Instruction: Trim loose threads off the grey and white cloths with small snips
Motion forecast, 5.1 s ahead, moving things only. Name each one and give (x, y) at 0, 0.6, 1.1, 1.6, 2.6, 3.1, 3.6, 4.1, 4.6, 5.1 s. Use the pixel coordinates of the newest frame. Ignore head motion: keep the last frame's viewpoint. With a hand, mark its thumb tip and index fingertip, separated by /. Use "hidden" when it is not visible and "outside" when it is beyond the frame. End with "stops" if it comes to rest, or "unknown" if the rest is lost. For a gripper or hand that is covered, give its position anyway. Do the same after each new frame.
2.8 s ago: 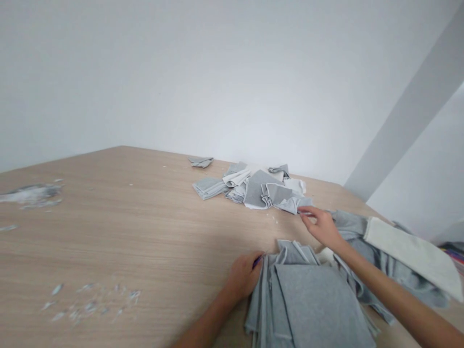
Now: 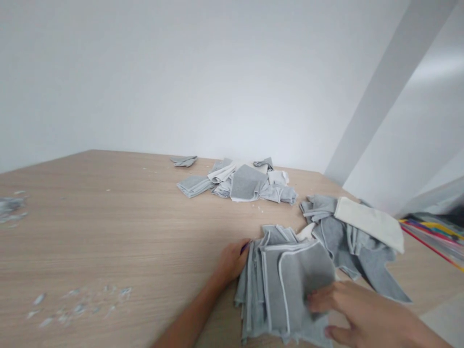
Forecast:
grey cloths with white edging: (316, 251) (299, 279) (300, 280) (300, 279) (300, 271) stops
folded grey cloth with white underside: (247, 184) (247, 184) (247, 184) (247, 184) (245, 183) (250, 181) (265, 166) (296, 212) (302, 259) (302, 260)

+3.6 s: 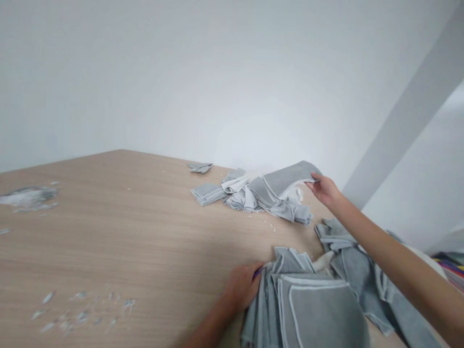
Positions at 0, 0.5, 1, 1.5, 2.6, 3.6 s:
folded grey cloth with white underside: (284, 182) (327, 244) (333, 306) (340, 312) (351, 300) (329, 288)
left hand: (263, 272)/(267, 267) (265, 271)/(269, 266) (265, 271)/(268, 265) (265, 272)/(268, 265) (261, 270)/(261, 261) (262, 270)/(257, 262)
right hand: (310, 176)/(310, 172) (363, 239)/(358, 231) (369, 325)/(368, 318) (352, 314)/(347, 298) outside/(342, 320) (341, 315)/(339, 307)

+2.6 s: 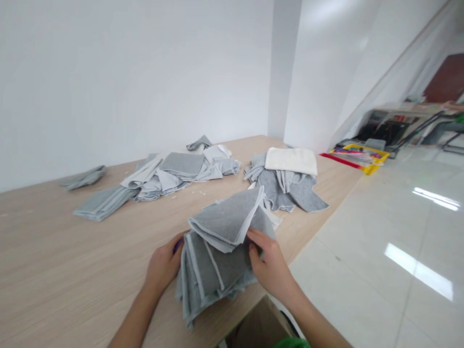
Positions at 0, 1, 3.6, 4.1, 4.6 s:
right hand: (252, 247)/(236, 235) (253, 228)/(252, 223) outside (262, 235)/(256, 223) (244, 253)/(234, 237)

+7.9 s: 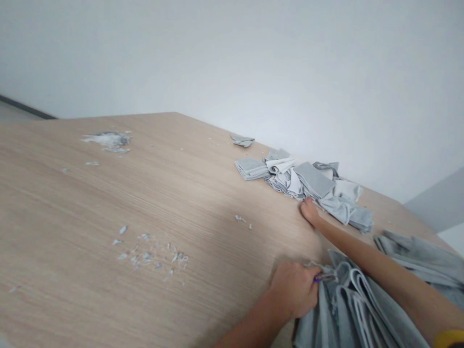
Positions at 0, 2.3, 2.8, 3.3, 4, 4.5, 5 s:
small purple snips: (319, 278) (319, 277) (315, 272) (305, 253) (310, 260) stops
left hand: (317, 283)/(319, 279) (322, 288)/(322, 278) (320, 276)/(321, 269) (317, 261)/(312, 251) (326, 270)/(317, 259) (324, 271)/(318, 260) (324, 274)/(319, 263)

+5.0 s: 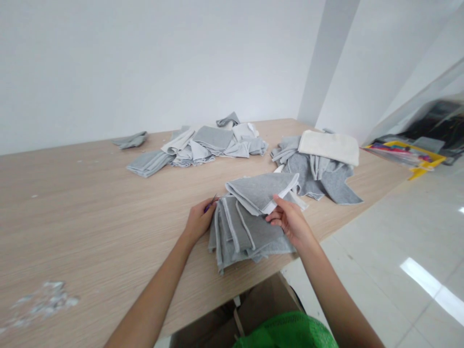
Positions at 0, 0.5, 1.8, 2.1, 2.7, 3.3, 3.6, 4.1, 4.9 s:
small purple snips: (210, 204) (211, 205) (218, 208) (228, 203) (222, 197) (205, 195) (207, 198) (214, 199) (212, 198)
folded grey cloth with white underside: (262, 192) (269, 201) (270, 207) (274, 201) (284, 196) stops
bunch of grey and cream cloths: (213, 138) (213, 138) (213, 138) (213, 138) (213, 138) (213, 138) (213, 138) (210, 138) (207, 96)
left hand: (217, 204)/(221, 199) (218, 204)/(222, 200) (220, 210)/(222, 199) (228, 206)/(228, 195) (222, 194)/(227, 190) (206, 193)/(212, 188) (206, 193)/(213, 189) (214, 197)/(219, 193) (212, 195)/(217, 190)
right hand: (272, 195)/(275, 208) (266, 206)/(271, 221) (234, 250)/(227, 219) (250, 237)/(238, 210) (260, 226)/(255, 207) (232, 145)/(230, 143) (219, 148)/(216, 140) (212, 147)/(210, 142) (214, 87)/(222, 91)

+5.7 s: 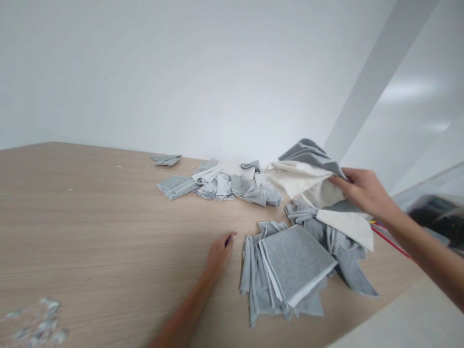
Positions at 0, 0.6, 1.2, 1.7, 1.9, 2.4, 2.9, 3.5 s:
small purple snips: (229, 239) (231, 241) (235, 244) stops
bunch of grey and cream cloths: (271, 197) (307, 273) (304, 272) (304, 263) stops
light grey folded cloth: (255, 194) (255, 194) (255, 194) (255, 194) (255, 194) (255, 194) (257, 199) (269, 176)
left hand: (232, 238)/(237, 233) (234, 241)/(239, 236) (236, 245)/(240, 239) stops

